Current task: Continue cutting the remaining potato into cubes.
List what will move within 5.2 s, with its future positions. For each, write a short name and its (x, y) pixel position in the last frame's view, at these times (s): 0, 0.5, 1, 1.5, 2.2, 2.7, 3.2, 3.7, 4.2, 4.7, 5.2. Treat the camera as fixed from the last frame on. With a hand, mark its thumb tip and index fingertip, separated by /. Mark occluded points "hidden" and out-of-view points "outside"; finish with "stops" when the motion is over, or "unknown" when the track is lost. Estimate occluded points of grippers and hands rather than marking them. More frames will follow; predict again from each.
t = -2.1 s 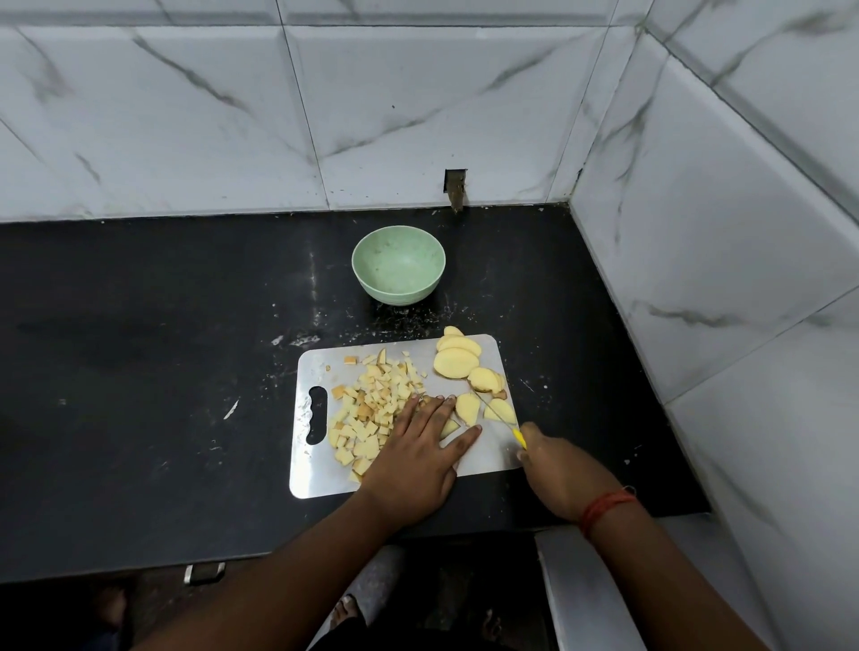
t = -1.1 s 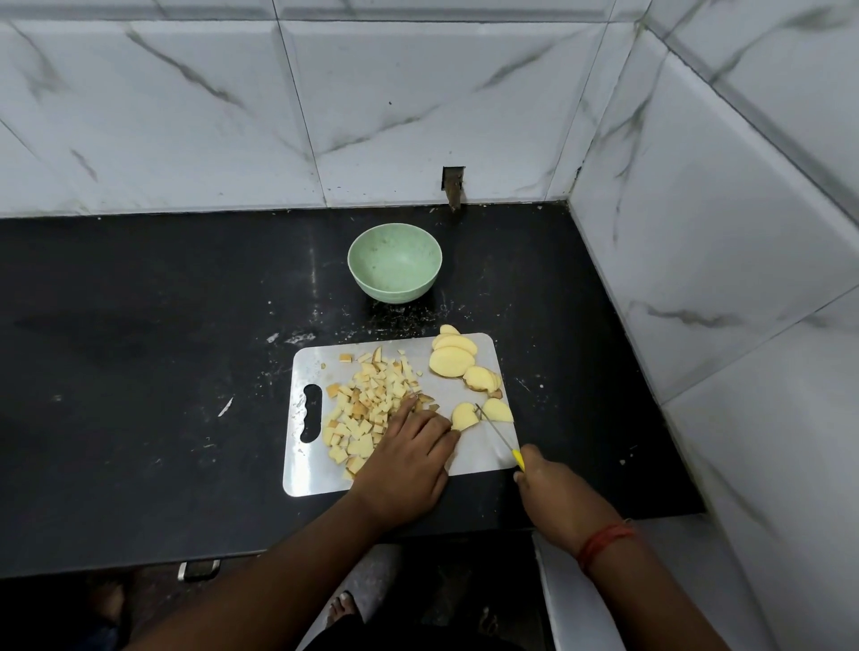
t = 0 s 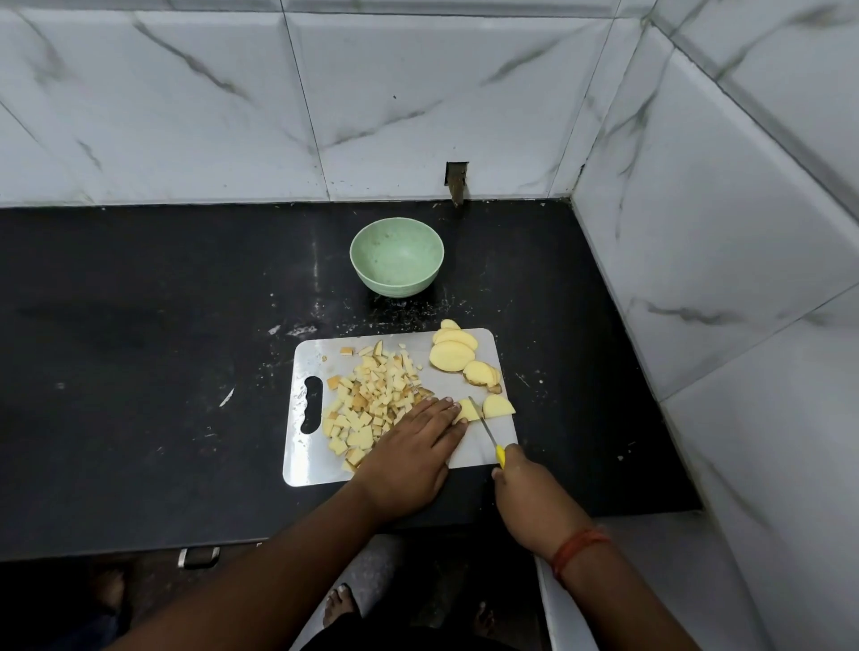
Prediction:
yellow-handled knife: (493, 439) (496, 464) (484, 437) (497, 469) (477, 440) (477, 440) (488, 457) (477, 442) (471, 437) (477, 456) (503, 475)
left hand: (447, 453)/(460, 418) (450, 454)/(459, 416) (448, 455)/(456, 418) (449, 453)/(458, 415) (443, 451)/(453, 417) (445, 451)/(453, 413) (444, 452)/(451, 411) (442, 448)/(450, 412) (449, 442)/(447, 406) (449, 444)/(447, 406) (456, 463)/(467, 433)
right hand: (498, 468)/(502, 461) (508, 505)/(504, 492) (492, 471)/(497, 461) (503, 505)/(502, 501) (485, 478)/(489, 462) (483, 477)/(488, 467) (490, 484)/(494, 484) (482, 478)/(488, 462) (474, 468)/(481, 462) (483, 489)/(487, 478) (500, 503)/(507, 508)

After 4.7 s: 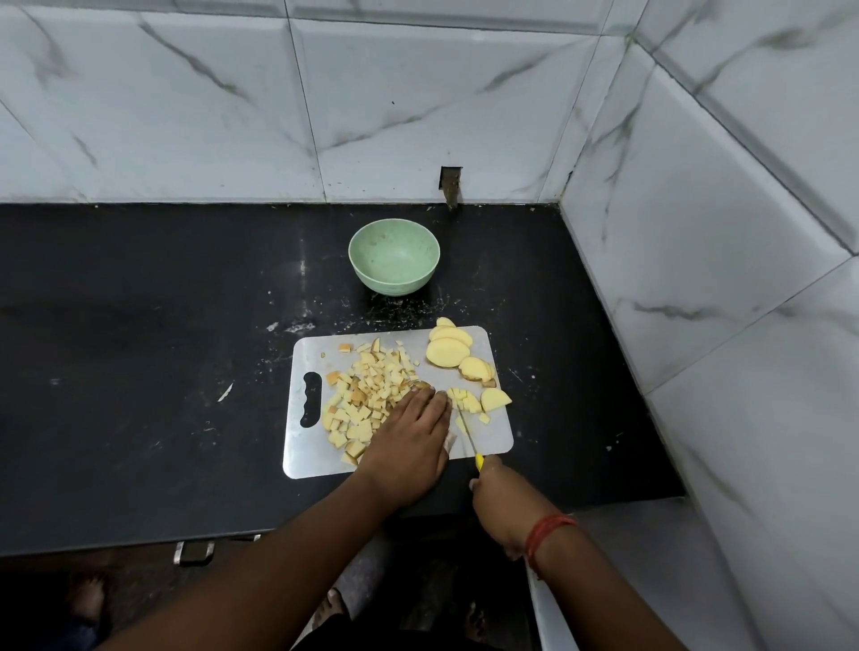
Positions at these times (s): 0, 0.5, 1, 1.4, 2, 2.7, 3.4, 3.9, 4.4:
yellow-handled knife: (474, 447) (499, 464) (493, 460) (485, 458) (490, 479) (527, 414) (522, 371) (472, 381) (469, 378)
potato slice piece: (495, 399) (495, 399) (495, 399) (495, 399) (495, 399) (495, 399) (495, 399) (466, 403) (465, 400)
left hand: (446, 437)/(443, 400) (453, 455)/(463, 426) (458, 452)/(461, 419) (453, 449)/(455, 419) (451, 449)/(454, 418) (452, 436)/(450, 403) (467, 431)/(463, 400) (443, 418)/(444, 398) (466, 445)/(455, 413)
right hand: (479, 478)/(483, 469) (497, 489)/(503, 495) (493, 486)/(499, 491) (485, 485)/(492, 486) (490, 512)/(494, 512) (523, 436)/(528, 445) (516, 395)/(523, 393) (463, 402)/(472, 377) (471, 398)/(471, 384)

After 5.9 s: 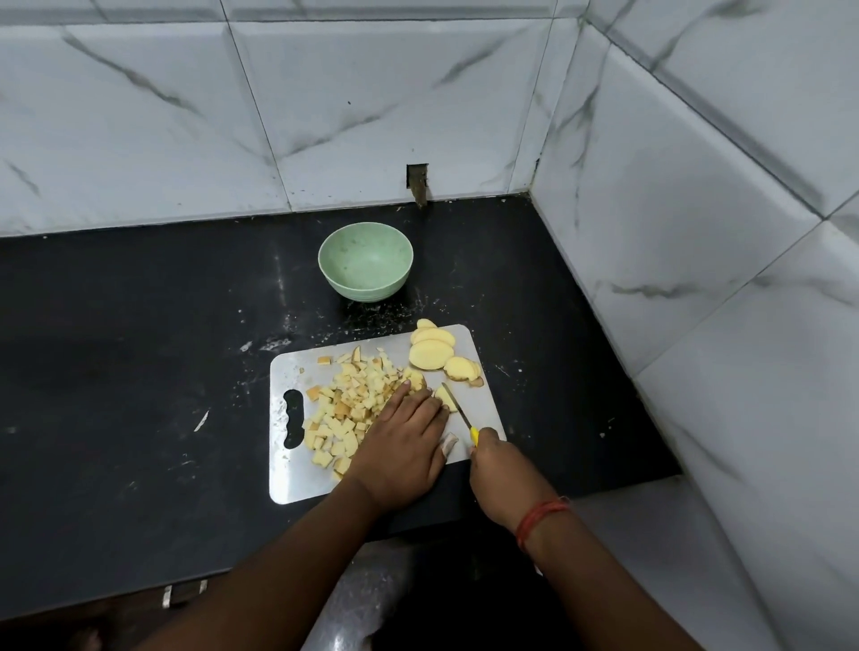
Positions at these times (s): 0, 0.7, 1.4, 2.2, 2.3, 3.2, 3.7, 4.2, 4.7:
yellow-handled knife: (467, 423) (463, 422) (467, 415) (483, 448) (490, 414) (454, 381) (452, 379) (462, 369) (482, 417)
right hand: (475, 447)/(480, 442) (483, 462)/(481, 440) (480, 449)/(483, 430) (489, 474)/(492, 472) (487, 436)/(493, 440) (471, 397)/(454, 377) (469, 395)/(452, 375) (468, 387)/(461, 380) (483, 436)/(487, 437)

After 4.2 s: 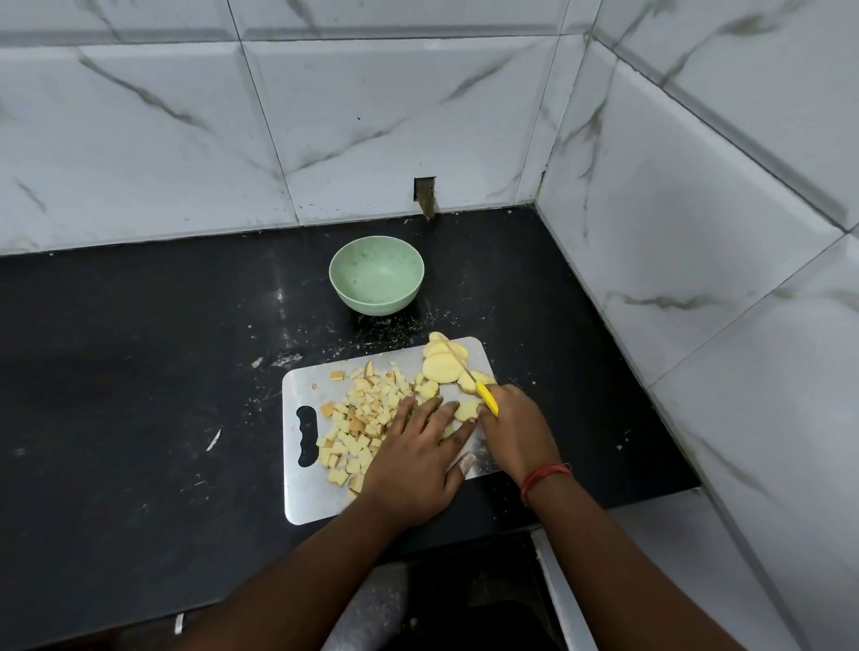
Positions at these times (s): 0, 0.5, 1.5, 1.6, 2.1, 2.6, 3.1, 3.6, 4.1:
yellow-handled knife: (476, 383) (498, 431) (510, 431) (508, 431) (506, 447) (487, 432) (501, 454) (484, 436) (500, 467)
right hand: (484, 401)/(476, 394) (500, 451)/(504, 451) (526, 460)/(524, 458) (524, 460)/(522, 458) (514, 470)/(517, 473) (505, 470)/(502, 460) (500, 479)/(506, 489) (490, 464)/(495, 465) (505, 500)/(512, 506)

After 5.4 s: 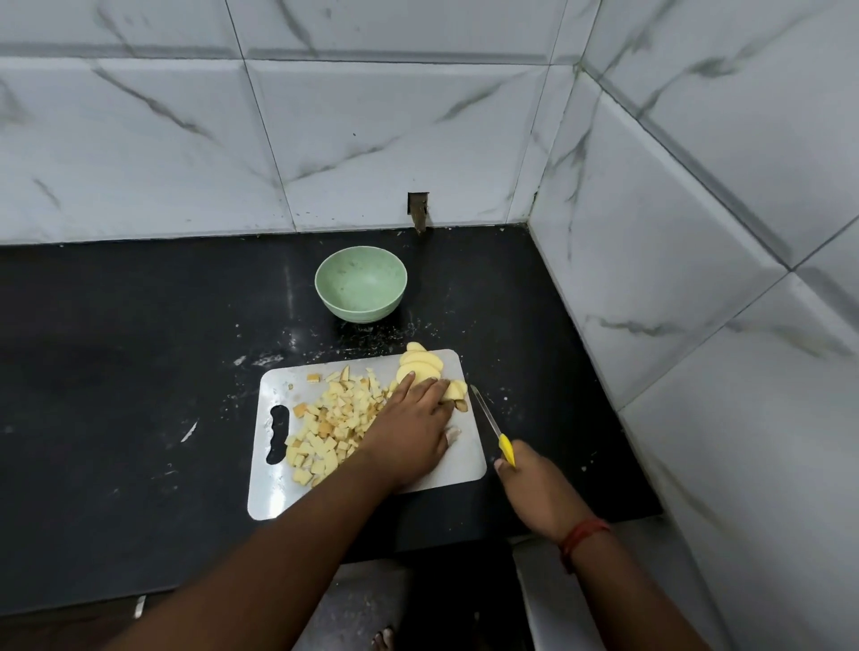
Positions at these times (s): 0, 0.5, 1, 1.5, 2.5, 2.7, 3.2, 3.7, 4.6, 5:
yellow-handled knife: (497, 430) (497, 417) (477, 371) (475, 352) (463, 384) (477, 389) (476, 444) (474, 449) (469, 450) (465, 448)
rounded potato slice: (450, 389) (445, 387) (450, 391) (450, 390) (451, 431) (448, 431) (446, 427) stops
left hand: (454, 425)/(449, 394) (452, 423)/(439, 393) (447, 401)/(450, 404) (434, 375)/(442, 396) (446, 464)/(446, 441) (444, 470)/(445, 437) (440, 470)/(437, 441) stops
right hand: (497, 457)/(502, 467) (498, 441)/(505, 453) (459, 397)/(461, 390) (460, 382)/(464, 386) (461, 411)/(453, 404) (476, 414)/(471, 405) (484, 461)/(486, 459) (482, 469)/(483, 461) (485, 486)/(486, 470) (485, 492)/(486, 465)

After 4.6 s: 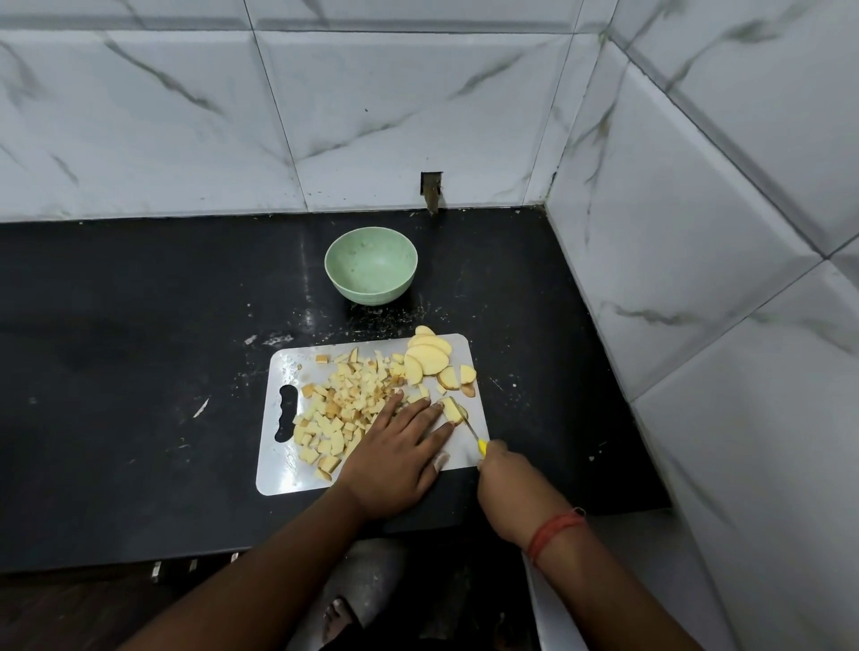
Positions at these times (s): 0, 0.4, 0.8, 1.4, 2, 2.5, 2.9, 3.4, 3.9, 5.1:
yellow-handled knife: (475, 436) (471, 433) (472, 428) (477, 439) (470, 434) (490, 456) (486, 402) (459, 382) (455, 373) (485, 448)
right hand: (490, 472)/(491, 456) (489, 478)/(492, 452) (490, 468)/(492, 446) (490, 466)/(491, 460) (490, 472)/(489, 453) (509, 493)/(505, 481) (487, 428)/(493, 423) (461, 402)/(461, 392) (462, 394)/(460, 382) (495, 469)/(497, 469)

